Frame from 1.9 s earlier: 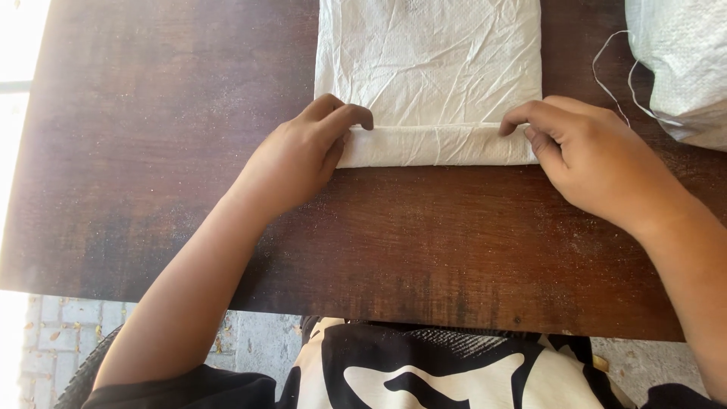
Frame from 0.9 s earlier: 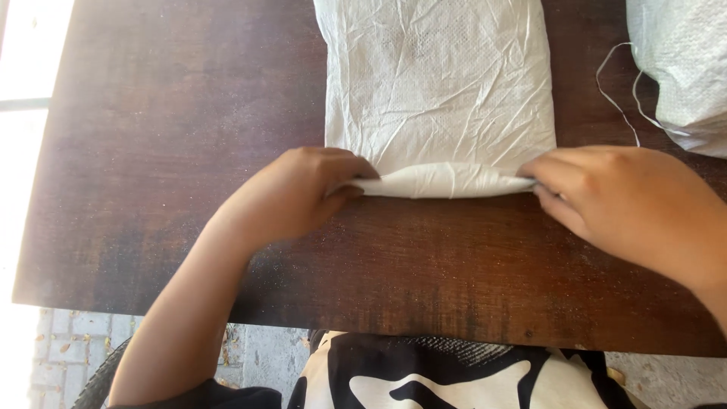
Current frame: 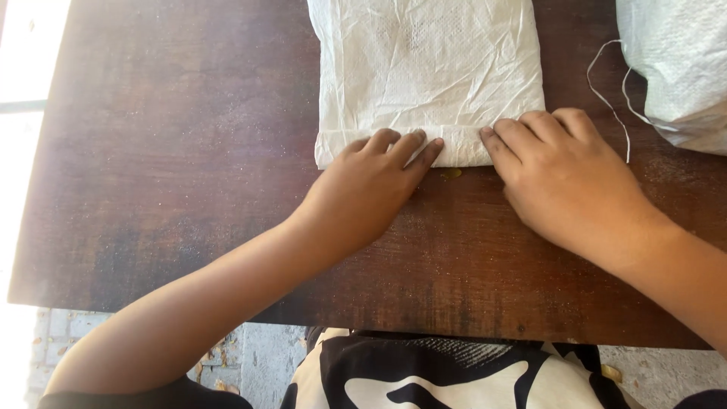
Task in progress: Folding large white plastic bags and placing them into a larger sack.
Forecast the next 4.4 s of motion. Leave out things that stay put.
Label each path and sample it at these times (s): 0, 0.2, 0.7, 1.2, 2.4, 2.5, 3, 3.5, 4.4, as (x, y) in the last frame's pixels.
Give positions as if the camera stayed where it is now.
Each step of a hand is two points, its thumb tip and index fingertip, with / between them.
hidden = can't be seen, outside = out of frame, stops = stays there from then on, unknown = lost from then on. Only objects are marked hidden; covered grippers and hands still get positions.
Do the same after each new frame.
white woven plastic bag: (428, 84) (426, 79) (426, 95) (425, 86) (425, 100) (415, 96) (420, 83) (417, 81) (422, 116)
left hand: (391, 177)/(435, 136) (389, 170)/(427, 129) (382, 180)/(403, 158) (401, 136)/(407, 117) (371, 183)/(389, 160) (376, 163)/(384, 148) (379, 143)/(385, 119) (363, 183)/(403, 142) (378, 145)/(393, 121)
right hand: (507, 163)/(489, 131) (512, 156)/(492, 123) (522, 183)/(485, 160) (464, 208)/(462, 122) (526, 205)/(503, 161) (522, 191)/(501, 149) (497, 186)/(478, 121) (515, 160)/(469, 115) (490, 211)/(481, 131)

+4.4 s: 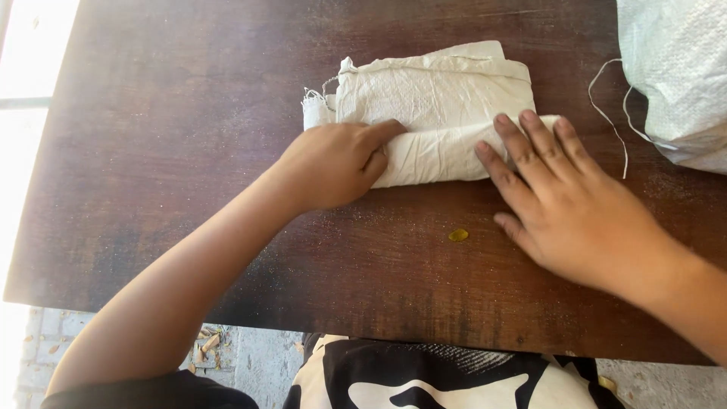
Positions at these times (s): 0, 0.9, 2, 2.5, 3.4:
white woven plastic bag: (426, 123) (423, 151) (435, 134) (420, 112) (424, 72)
left hand: (382, 149)/(397, 127) (396, 192)/(412, 169) (410, 164)/(416, 102) (416, 149)/(399, 75) (415, 89)/(408, 37)
right hand: (491, 216)/(483, 138) (487, 225)/(470, 158) (453, 189)/(448, 104) (436, 163)/(444, 64) (426, 94)/(441, 43)

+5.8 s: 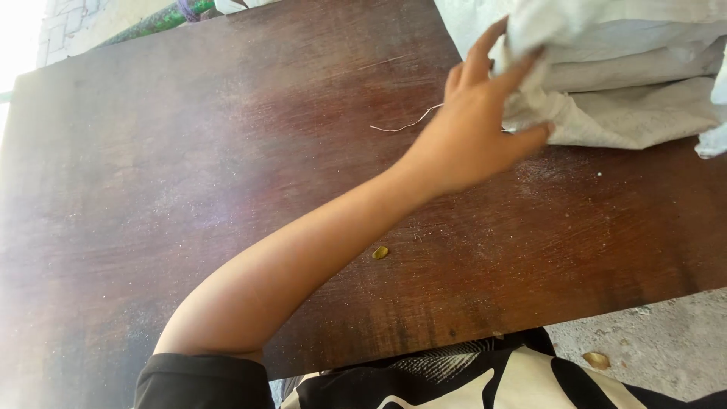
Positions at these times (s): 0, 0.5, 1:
large white woven sack: (596, 80) (546, 62) (516, 89)
left hand: (537, 134)/(540, 62) (395, 39)/(395, 15) (348, 55)/(349, 22)

